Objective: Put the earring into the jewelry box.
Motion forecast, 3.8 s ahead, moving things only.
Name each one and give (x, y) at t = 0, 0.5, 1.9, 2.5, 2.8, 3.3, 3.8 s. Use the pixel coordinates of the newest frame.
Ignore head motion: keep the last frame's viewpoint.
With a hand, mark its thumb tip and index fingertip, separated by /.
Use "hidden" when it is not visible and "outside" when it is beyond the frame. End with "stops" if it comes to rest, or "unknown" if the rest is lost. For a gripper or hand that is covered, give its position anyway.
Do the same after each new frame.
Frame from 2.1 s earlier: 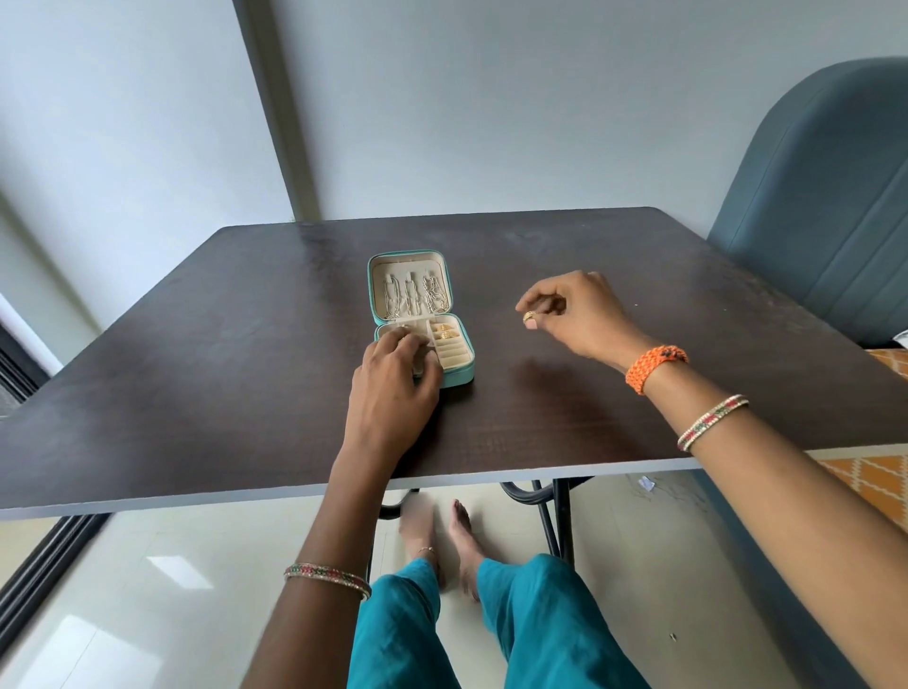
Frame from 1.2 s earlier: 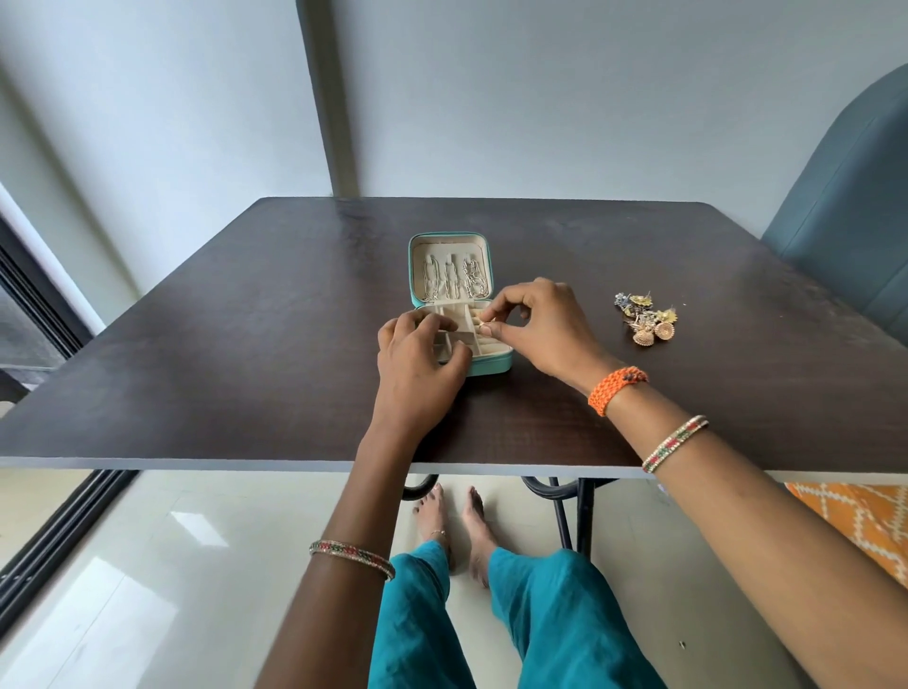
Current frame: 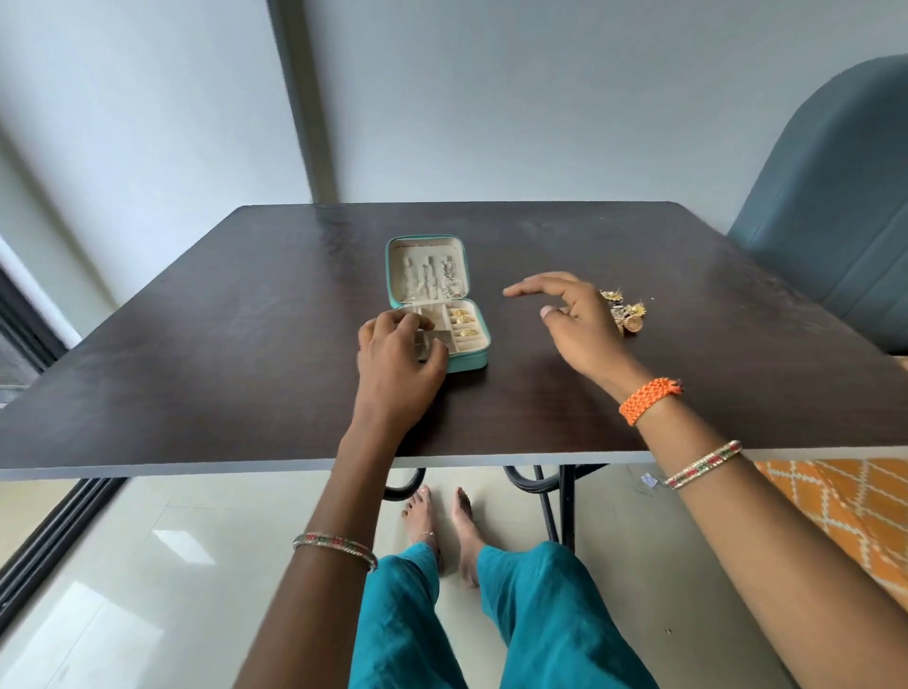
thin gold ring: hidden hidden (599, 291) (612, 294) (609, 303) (601, 314) (583, 284)
right hand: (558, 315)/(513, 296) (638, 298)/(622, 299) (595, 285)/(592, 288) (613, 288)/(604, 291) (617, 302)/(604, 296) (606, 314)/(598, 316) (590, 283)/(591, 285)

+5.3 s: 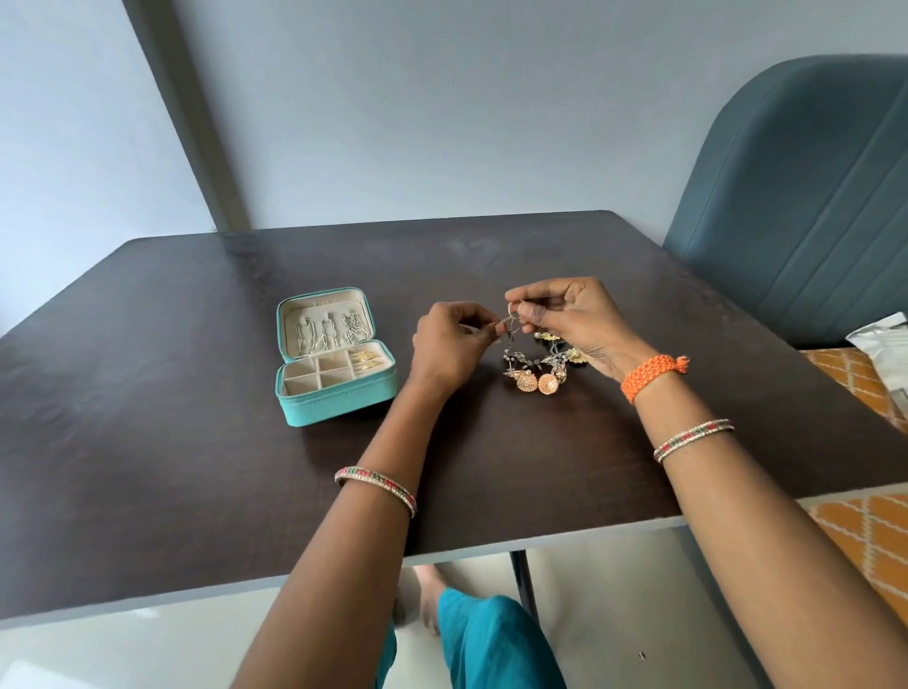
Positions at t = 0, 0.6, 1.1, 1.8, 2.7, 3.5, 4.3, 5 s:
thin gold ring: (512, 308) (508, 312) (498, 311) (500, 315) (511, 315) (356, 381) hidden hidden
left hand: (505, 321)/(500, 325) (480, 308)/(486, 312) (473, 308)/(475, 308) (489, 307)/(493, 315) (482, 313)/(502, 295) (284, 388)/(293, 342) (283, 391)/(300, 365) (284, 394)/(303, 366)
right hand: (516, 313)/(510, 298) (517, 320)/(509, 303) (501, 329)/(499, 312) (495, 329)/(496, 310) (509, 322)/(498, 301) (370, 382)/(343, 371) (357, 391)/(355, 399) (392, 394)/(350, 391)

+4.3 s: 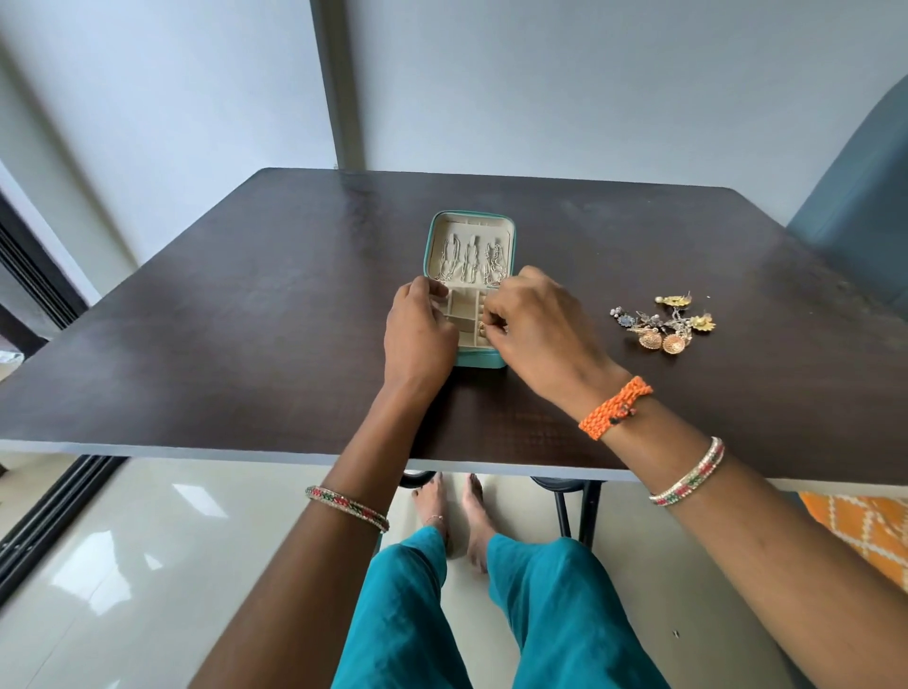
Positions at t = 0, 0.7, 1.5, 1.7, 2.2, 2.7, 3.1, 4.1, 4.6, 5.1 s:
antique gold earring: (674, 300) (674, 300) (674, 300) (674, 300) (674, 300) (674, 300) (674, 300) (680, 286) (688, 258) (708, 281)
antique gold earring: (701, 322) (701, 322) (701, 322) (701, 322) (701, 322) (701, 322) (701, 322) (701, 310) (718, 307) (725, 314)
left hand: (426, 313)/(439, 294) (426, 316)/(442, 295) (422, 319)/(436, 283) (418, 308)/(429, 279) (423, 319)/(429, 278) (439, 281)/(433, 257) (603, 266)/(614, 251) (675, 274)/(671, 288) (687, 240)/(692, 258) (696, 266)/(708, 275)
right hand: (496, 322)/(495, 329) (533, 328)/(490, 322) (530, 316)/(518, 305) (490, 351)/(482, 322) (477, 354)/(481, 299) (662, 317)/(642, 302) (715, 330)/(705, 309) (722, 310)/(710, 311) (736, 303)/(726, 303) (733, 294)/(712, 296)

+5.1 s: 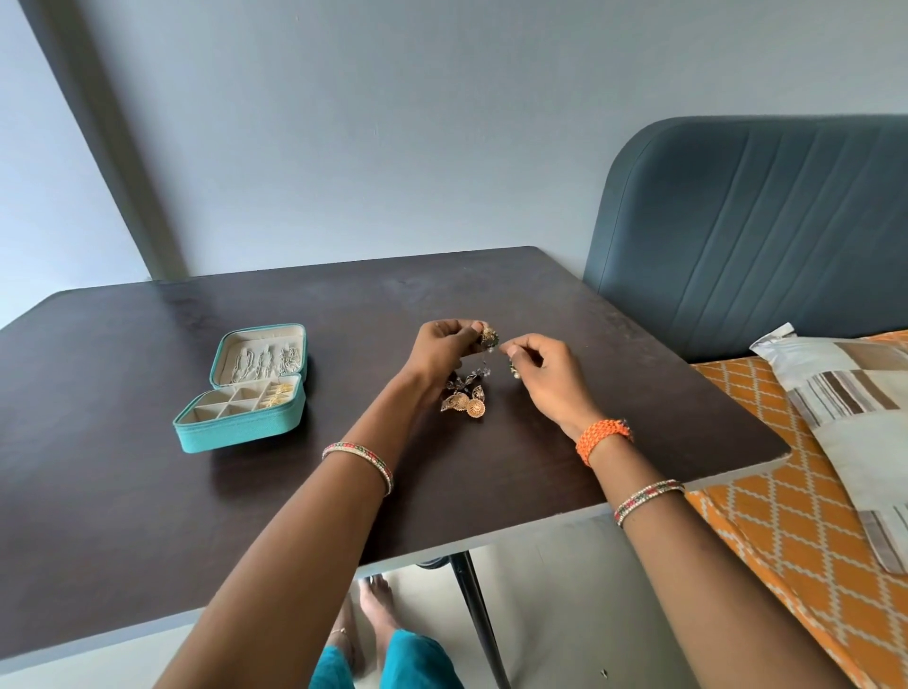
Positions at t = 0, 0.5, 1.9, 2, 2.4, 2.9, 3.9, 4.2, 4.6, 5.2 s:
antique gold earring: (488, 340) (485, 339) (436, 350) (417, 356) (371, 381) hidden hidden (378, 360) stops
antique gold earring: (514, 364) (502, 358) (451, 351) (433, 357) (388, 380) (404, 366) (402, 360) stops
left hand: (478, 327)/(488, 334) (480, 334)/(488, 336) (430, 349)/(424, 344) (416, 358)/(410, 354) (367, 362)/(361, 372) (374, 359)/(368, 367) (431, 378)/(429, 378) (434, 389)/(431, 384) (434, 385)/(434, 384) (447, 395)/(448, 369)
right hand: (513, 346)/(500, 350) (498, 348)/(493, 344) (452, 352)/(445, 330) (435, 355)/(426, 337) (386, 368)/(376, 363) (404, 354)/(395, 352) (479, 337)/(466, 337) (528, 377)/(516, 366) (516, 402)/(506, 389) (513, 395)/(509, 392)

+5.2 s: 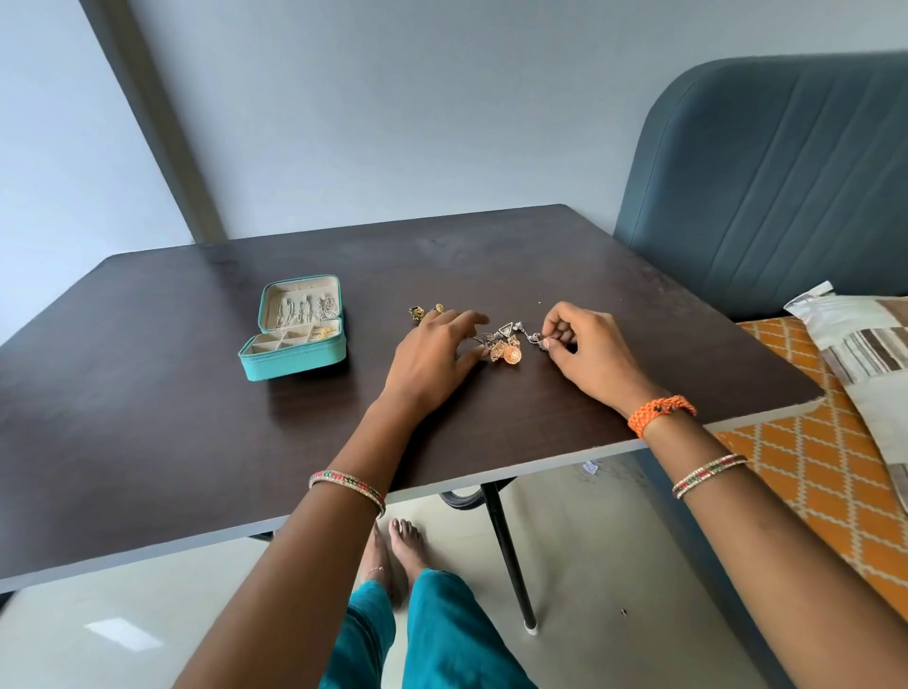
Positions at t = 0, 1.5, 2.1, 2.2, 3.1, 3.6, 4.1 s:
silver dangling earring: (485, 340) (435, 289) (401, 330) (418, 333) (390, 420) (397, 396) (394, 382)
silver dangling earring: (532, 337) (491, 285) (453, 311) (444, 305) (407, 401) (409, 380) (403, 373)
left hand: (486, 342)/(486, 319) (433, 250)/(436, 258) (404, 286)/(406, 298) (402, 288)/(405, 300) (391, 381)/(391, 390) (390, 363)/(384, 371) (381, 353)/(386, 352)
right hand: (549, 343)/(546, 340) (486, 264)/(483, 258) (435, 278)/(427, 289) (436, 280)/(426, 290) (403, 385)/(403, 385) (406, 366)/(410, 372) (405, 353)/(402, 361)

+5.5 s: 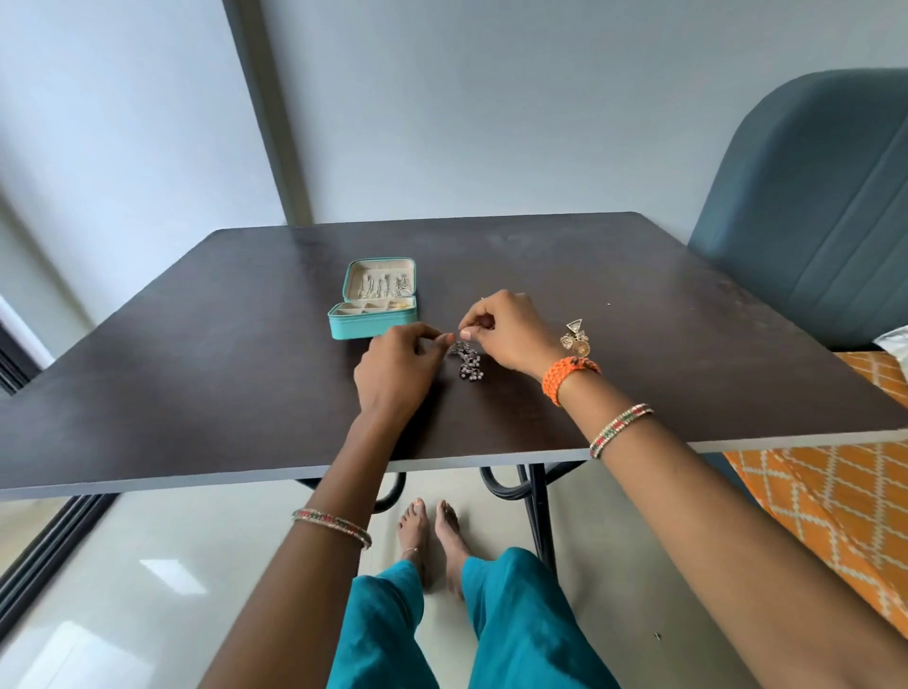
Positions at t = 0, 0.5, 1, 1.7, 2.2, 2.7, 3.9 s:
rose gold drop earring: (567, 341) (567, 341) (567, 341) (567, 341) (564, 349) (568, 352) (548, 372)
rose gold drop earring: (582, 347) (582, 347) (582, 347) (582, 347) (611, 352) (605, 339) (578, 370)
left hand: (456, 330)/(445, 333) (450, 337)/(448, 338) (440, 334)/(443, 337) (542, 322)/(556, 315) (568, 344)/(564, 338) (569, 344)/(559, 347) (546, 340)/(554, 341)
right hand: (468, 330)/(461, 332) (473, 331)/(472, 332) (465, 335)/(464, 336) (591, 330)/(585, 332) (613, 333)/(596, 335) (596, 338)/(591, 332) (566, 351)/(565, 340)

